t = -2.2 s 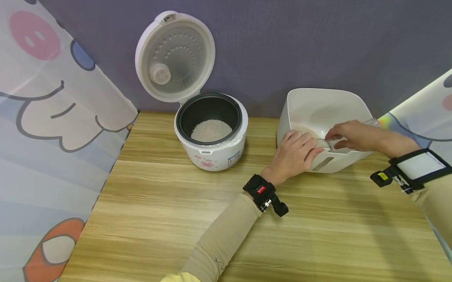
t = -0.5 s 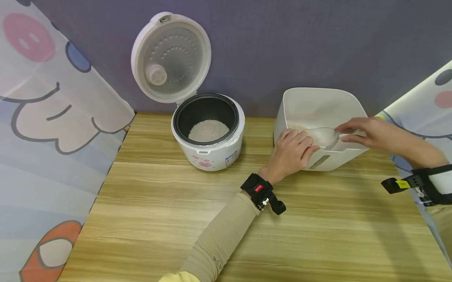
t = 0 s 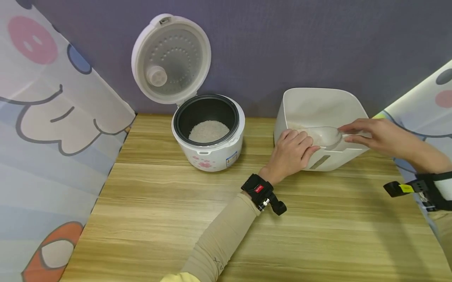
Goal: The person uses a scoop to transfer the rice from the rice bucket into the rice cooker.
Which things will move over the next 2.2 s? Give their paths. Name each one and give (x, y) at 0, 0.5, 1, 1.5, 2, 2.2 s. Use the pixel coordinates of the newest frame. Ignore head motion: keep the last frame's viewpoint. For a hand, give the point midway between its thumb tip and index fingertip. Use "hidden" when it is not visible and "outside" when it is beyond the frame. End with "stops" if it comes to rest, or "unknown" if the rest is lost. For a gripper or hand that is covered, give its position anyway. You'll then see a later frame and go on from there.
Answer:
clear plastic rice scoop: hidden (323, 132) (327, 129) (329, 128) (331, 114) (329, 109)

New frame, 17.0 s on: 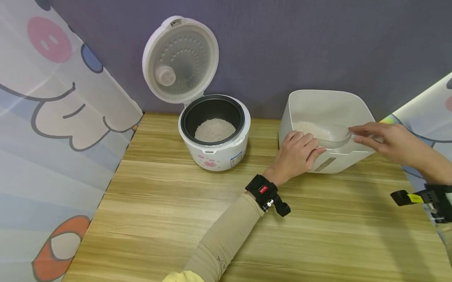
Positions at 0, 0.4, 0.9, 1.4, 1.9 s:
clear plastic rice scoop: (327, 135) (327, 131) (328, 126) (318, 109) (285, 106)
right hand: (359, 134) (360, 131) (365, 127) (354, 109) (320, 101)

